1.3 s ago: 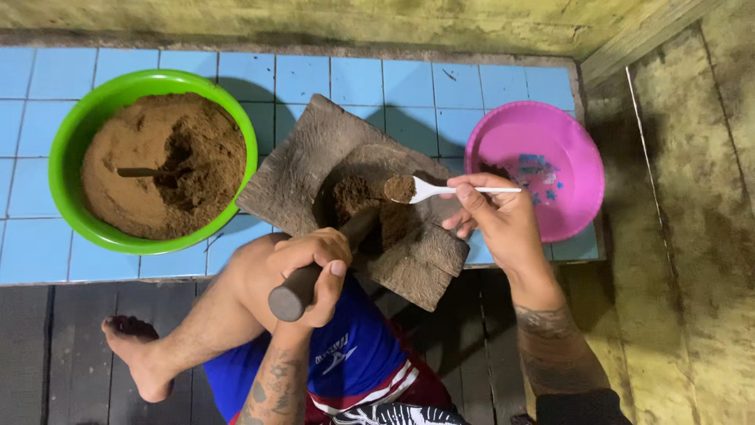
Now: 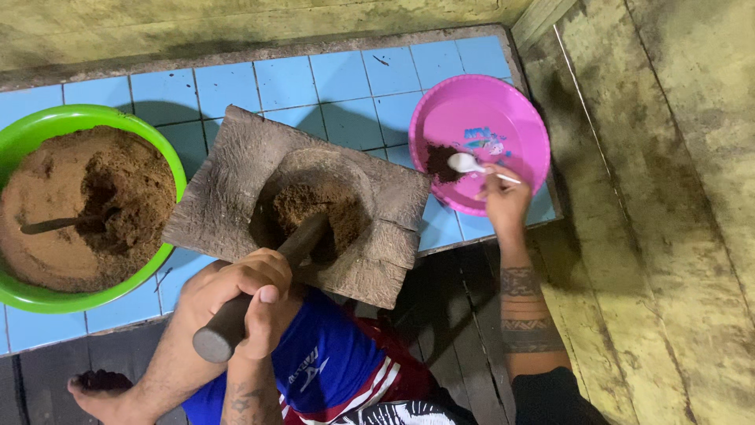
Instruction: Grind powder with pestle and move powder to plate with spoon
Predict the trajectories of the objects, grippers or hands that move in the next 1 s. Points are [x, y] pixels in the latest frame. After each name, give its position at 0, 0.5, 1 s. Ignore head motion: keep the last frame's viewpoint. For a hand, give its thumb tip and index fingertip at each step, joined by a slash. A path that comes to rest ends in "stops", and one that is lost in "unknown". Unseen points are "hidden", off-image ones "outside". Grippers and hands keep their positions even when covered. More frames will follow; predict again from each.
white plastic spoon: [484, 170] [489, 154] [360, 194]
right hand: [488, 177]/[485, 166] [506, 154]/[497, 152] [352, 195]/[360, 196]

